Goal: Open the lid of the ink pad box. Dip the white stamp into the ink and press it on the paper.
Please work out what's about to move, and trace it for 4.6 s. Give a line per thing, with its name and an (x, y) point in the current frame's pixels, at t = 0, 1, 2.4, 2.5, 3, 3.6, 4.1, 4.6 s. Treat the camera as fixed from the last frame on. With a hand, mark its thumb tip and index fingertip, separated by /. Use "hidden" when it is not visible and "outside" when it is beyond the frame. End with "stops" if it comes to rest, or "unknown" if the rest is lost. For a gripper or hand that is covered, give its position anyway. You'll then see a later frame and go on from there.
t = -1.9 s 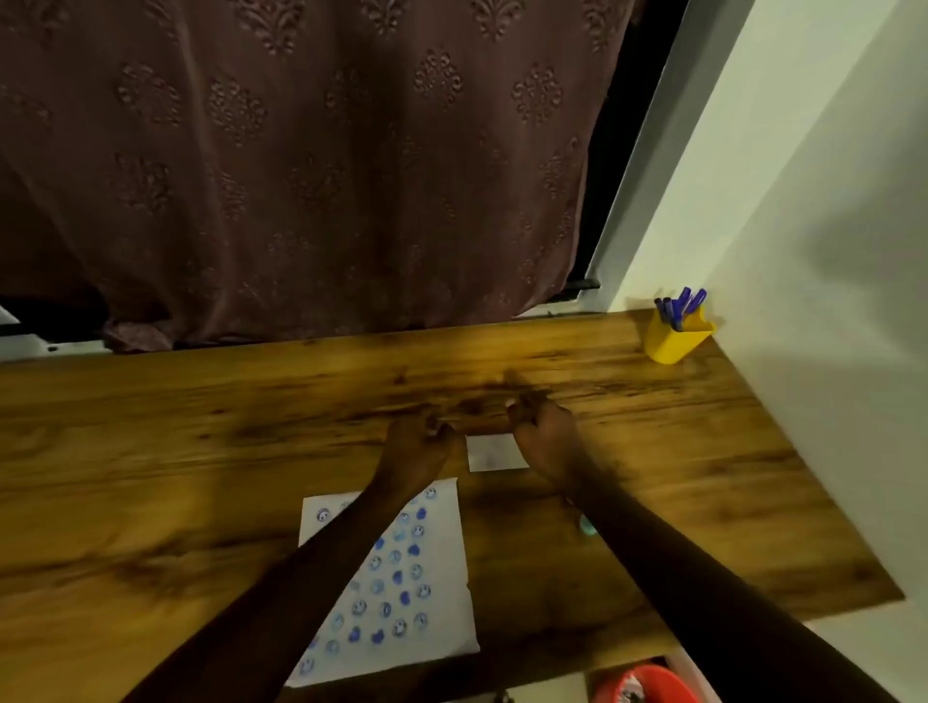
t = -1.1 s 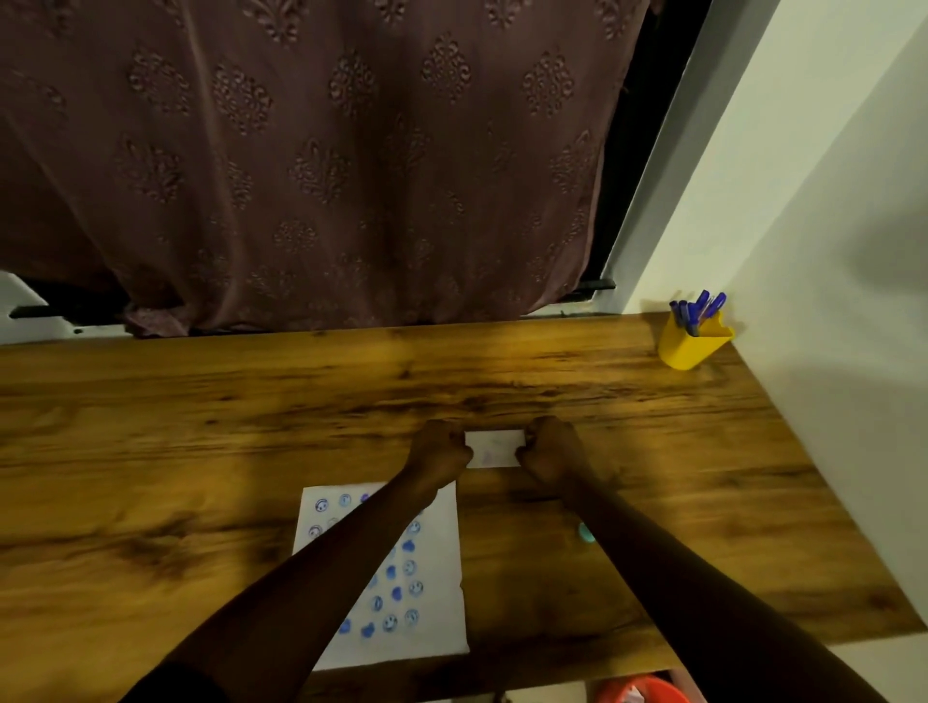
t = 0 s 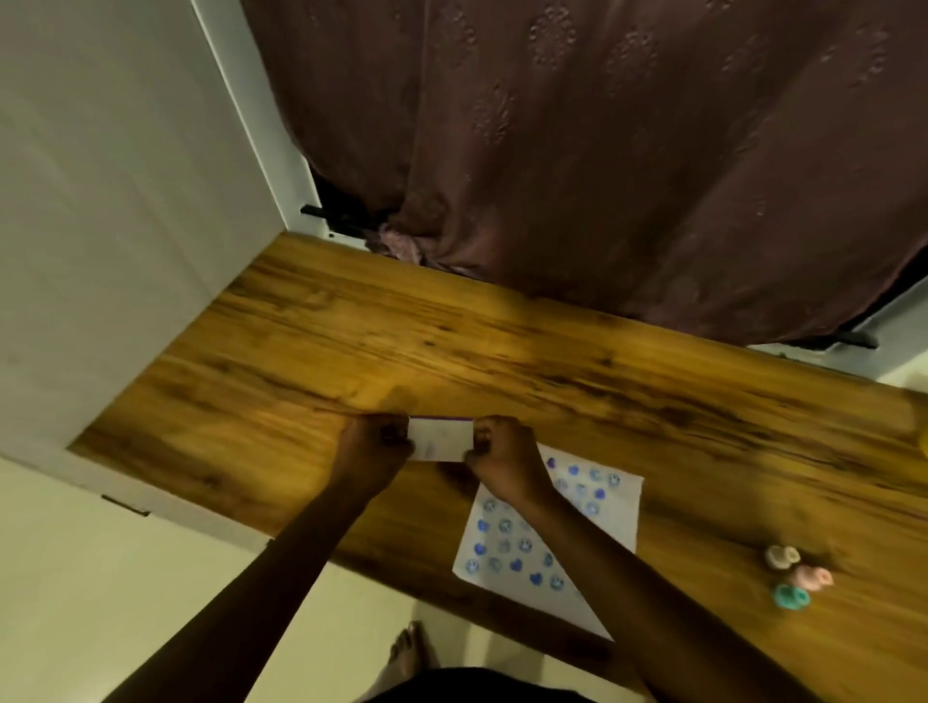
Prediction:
ink pad box with white lid: (441, 439) (434, 464) (428, 457) (428, 453) (427, 447) (428, 449) (424, 441) (424, 441)
left hand: (403, 449)/(408, 437) (419, 489)/(428, 452) (415, 426)/(435, 425) (420, 418)/(437, 415) (420, 408)/(426, 401) (418, 413)/(426, 404) (511, 438)/(518, 429) (650, 500)/(654, 492)
right hand: (468, 456)/(467, 425) (459, 480)/(460, 458) (463, 477)/(462, 466) (464, 475)/(462, 465) (458, 481)/(462, 468) (460, 479)/(461, 472) (531, 465)/(530, 459) (720, 523)/(713, 510)

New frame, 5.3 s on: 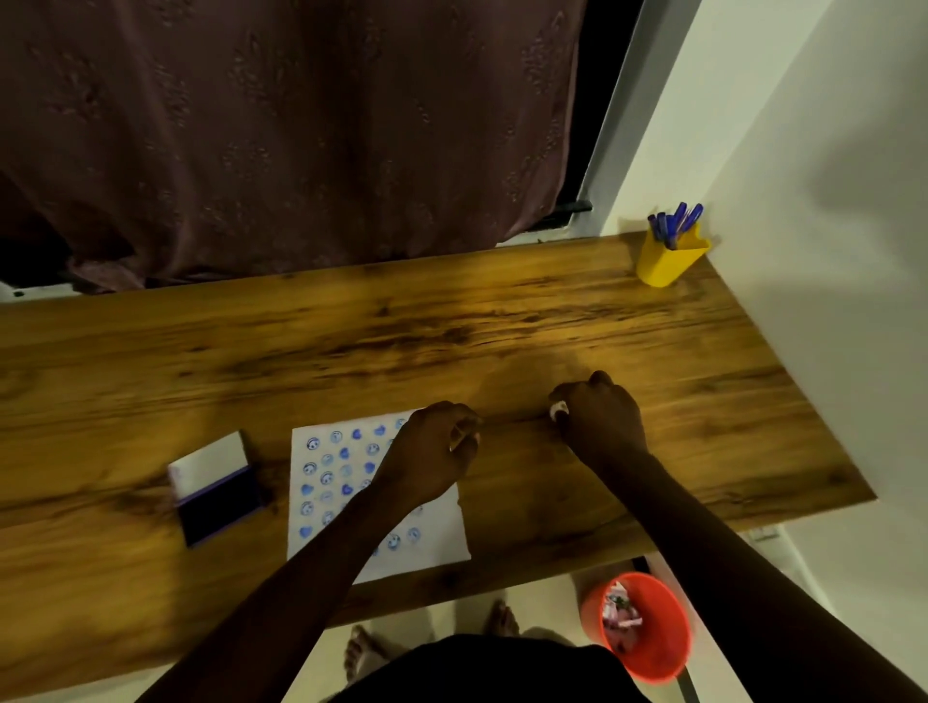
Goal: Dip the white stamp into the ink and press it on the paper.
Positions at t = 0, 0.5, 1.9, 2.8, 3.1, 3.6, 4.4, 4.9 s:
white stamp: (558, 410) (453, 406) (202, 500) (207, 507) (301, 496) (355, 572) (351, 569) (357, 504)
white stamp cap: hidden (447, 408) (138, 483) (164, 492) (205, 498) (299, 496) (308, 500) (334, 496)
left hand: (476, 436)/(480, 422) (443, 420)/(439, 389) (143, 491)/(146, 480) (162, 500)/(165, 485) (220, 504)/(201, 485) (297, 509)/(299, 490) (304, 512)/(306, 492) (327, 516)/(334, 492)
right hand: (565, 414)/(560, 413) (465, 401)/(462, 399) (202, 500)/(200, 490) (212, 502)/(208, 492) (304, 505)/(312, 477) (347, 578)/(348, 548) (351, 578)/(347, 549) (361, 512)/(364, 482)

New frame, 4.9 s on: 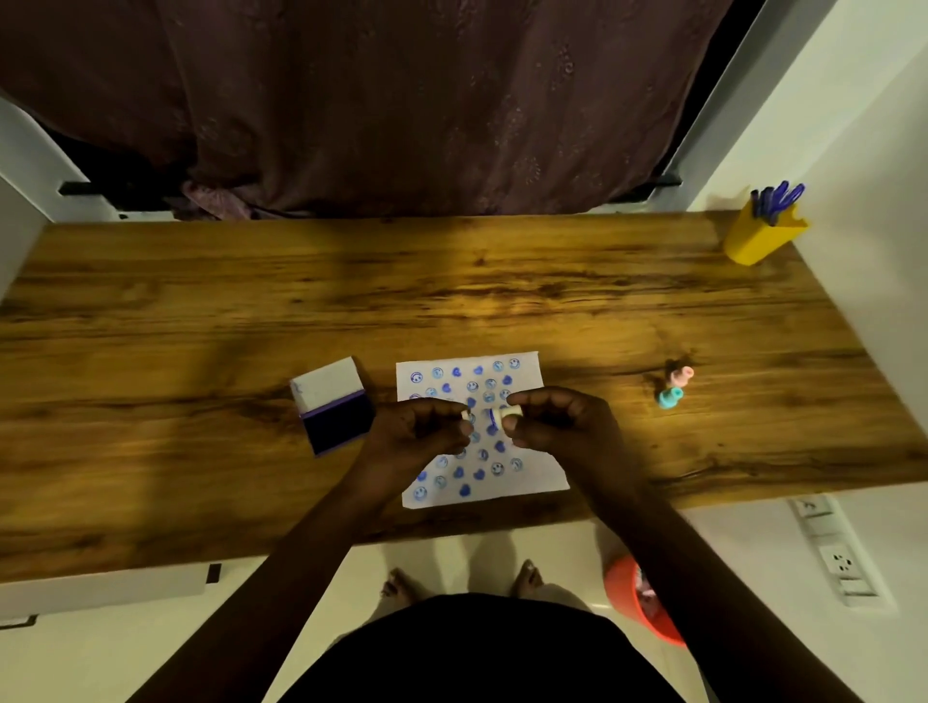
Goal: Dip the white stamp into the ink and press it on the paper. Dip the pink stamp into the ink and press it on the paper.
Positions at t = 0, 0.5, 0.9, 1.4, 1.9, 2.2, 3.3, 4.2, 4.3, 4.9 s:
white stamp: (506, 416) (522, 412) (537, 406) (595, 354) (607, 342) stops
pink stamp: (682, 377) (682, 377) (682, 377) (682, 377) (682, 377) (655, 376) (550, 371) (463, 375) (441, 381) (355, 411)
white stamp cap: (465, 415) (506, 410) (526, 404) hidden hidden hidden hidden hidden hidden hidden
pink stamp cap: hidden hidden hidden hidden hidden hidden (552, 368) (413, 373) (382, 375) (298, 405)
left hand: (462, 430)/(463, 411) (503, 420)/(513, 395) (519, 420)/(524, 396) (548, 394)/(547, 375) (540, 402)/(538, 386) (550, 403)/(549, 387) (548, 390)/(541, 359) (417, 383)/(416, 372) (386, 382)/(385, 371) (299, 416)/(303, 406)
right hand: (507, 424)/(508, 399) (527, 421)/(527, 398) (545, 410)/(545, 390) (600, 360)/(603, 345) (616, 343)/(607, 333) (647, 341)/(637, 319) (578, 364)/(569, 350) (464, 376)/(462, 359) (440, 385)/(438, 368) (346, 403)/(344, 407)

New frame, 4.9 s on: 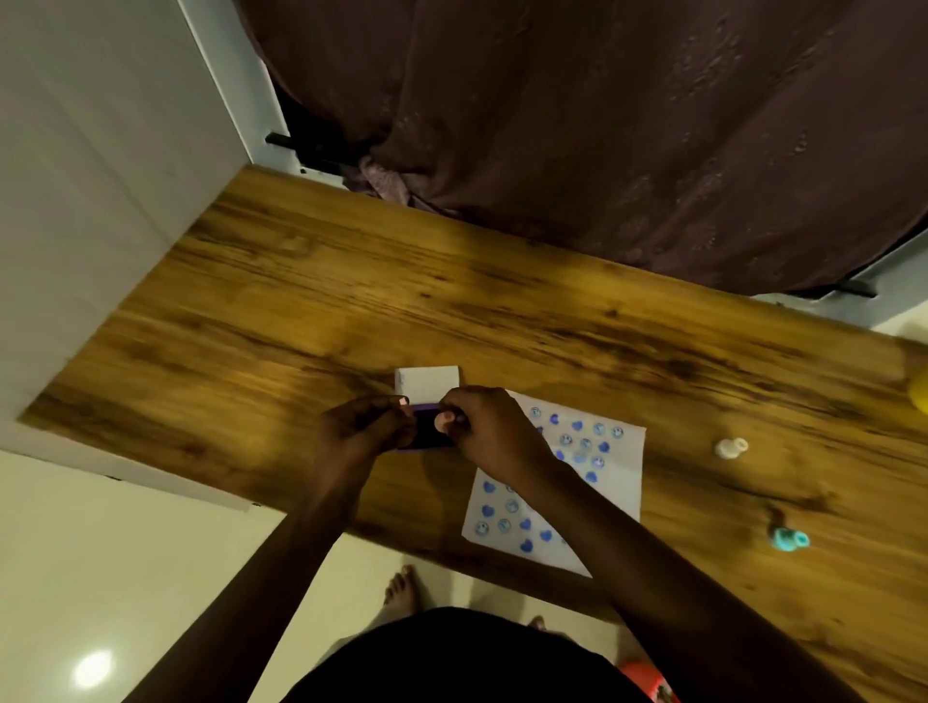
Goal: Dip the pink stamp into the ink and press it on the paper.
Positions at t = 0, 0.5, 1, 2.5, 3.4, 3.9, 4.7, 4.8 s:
pink stamp: (445, 420) (438, 427) (443, 422) (550, 551) (637, 519) (666, 521) (756, 478) (771, 472)
pink stamp cap: (403, 401) (402, 405) (401, 408) (502, 462) (601, 510) (660, 518) hidden hidden
left hand: (402, 413)/(407, 404) (401, 416)/(405, 407) (400, 418)/(406, 407) (502, 475)/(503, 464) (595, 524)/(603, 506) (641, 529)/(652, 504) (691, 523)/(689, 495) (688, 522)/(689, 496)
right hand: (445, 415)/(441, 417) (439, 422)/(439, 421) (445, 416)/(442, 418) (548, 572)/(550, 544) (649, 537)/(652, 513) (685, 540)/(685, 515) (761, 486)/(775, 476) (776, 471)/(789, 475)

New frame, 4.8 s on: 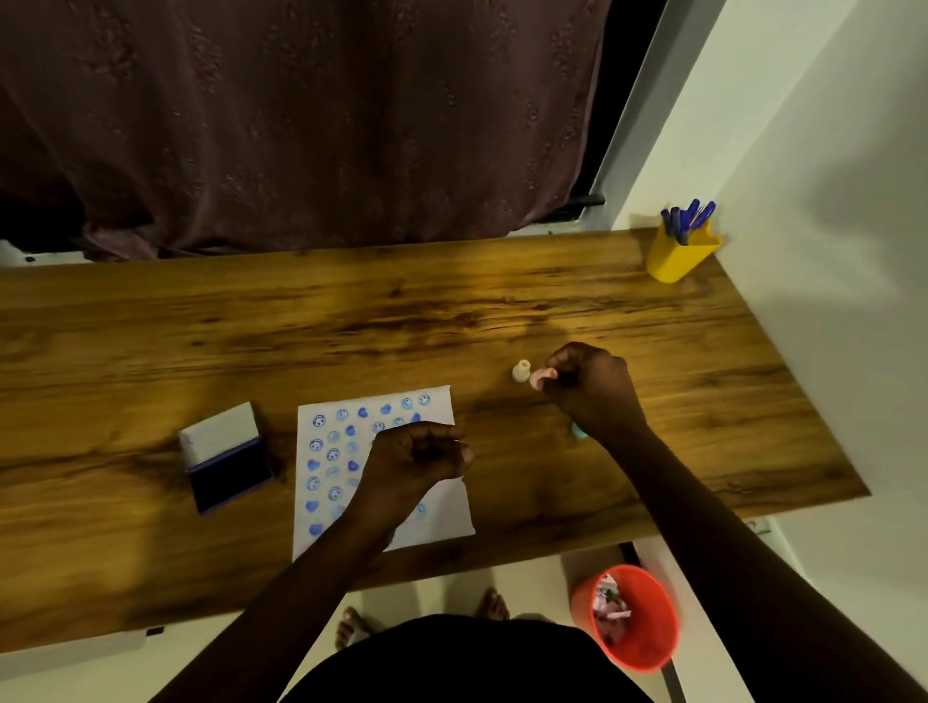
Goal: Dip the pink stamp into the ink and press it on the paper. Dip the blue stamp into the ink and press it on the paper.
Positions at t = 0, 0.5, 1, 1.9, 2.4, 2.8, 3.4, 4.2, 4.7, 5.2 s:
blue stamp: (579, 431) (579, 431) (579, 431) (480, 411) (387, 427) (292, 438) (233, 460) (229, 449) (391, 497) (409, 526)
blue stamp cap: hidden hidden hidden (473, 413) (374, 430) (219, 440) (141, 468) (171, 462) (285, 459) (318, 468)
left hand: (466, 455)/(464, 431) (465, 453)/(463, 429) (469, 447)/(468, 424) (452, 436)/(448, 403) (364, 443)/(370, 428) (226, 451)/(230, 437) (144, 476)/(152, 464) (171, 479)/(179, 463) (293, 474)/(289, 457) (322, 483)/(321, 465)
right hand: (537, 377)/(548, 376) (547, 367)/(541, 364) (555, 375)/(561, 351) (487, 408)/(488, 396) (394, 431)/(389, 411) (298, 444)/(288, 423) (238, 461)/(229, 453) (235, 451)/(232, 432) (390, 511)/(392, 484) (402, 540)/(402, 515)

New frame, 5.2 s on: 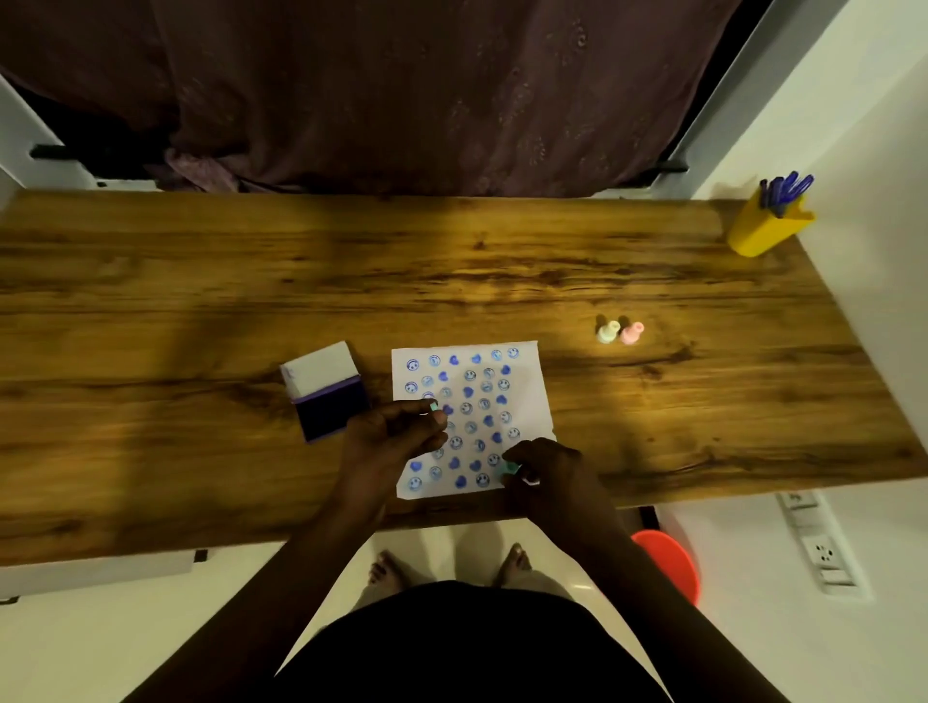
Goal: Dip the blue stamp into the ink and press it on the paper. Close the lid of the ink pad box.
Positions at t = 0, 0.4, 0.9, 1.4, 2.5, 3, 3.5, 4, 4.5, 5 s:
blue stamp: (513, 468) (509, 469) (531, 436) (567, 410) (611, 375) (627, 348) stops
blue stamp cap: (434, 406) (433, 412) (463, 408) (544, 409) hidden hidden hidden hidden hidden hidden
left hand: (439, 420)/(435, 404) (439, 424)/(434, 412) (469, 423)/(462, 403) (541, 428)/(546, 398) (586, 404)/(578, 374) (569, 403)/(566, 383) (564, 395)/(562, 375) (495, 395)/(492, 374) (312, 406)/(307, 396) (276, 393)/(288, 383)
right hand: (506, 480)/(504, 458) (502, 484)/(503, 461) (528, 443)/(540, 432) (578, 418)/(574, 397) (611, 380)/(621, 361) (627, 351)/(627, 333) (629, 356)/(627, 338) (553, 350)/(550, 332) (395, 357)/(394, 359) (349, 361)/(355, 356)

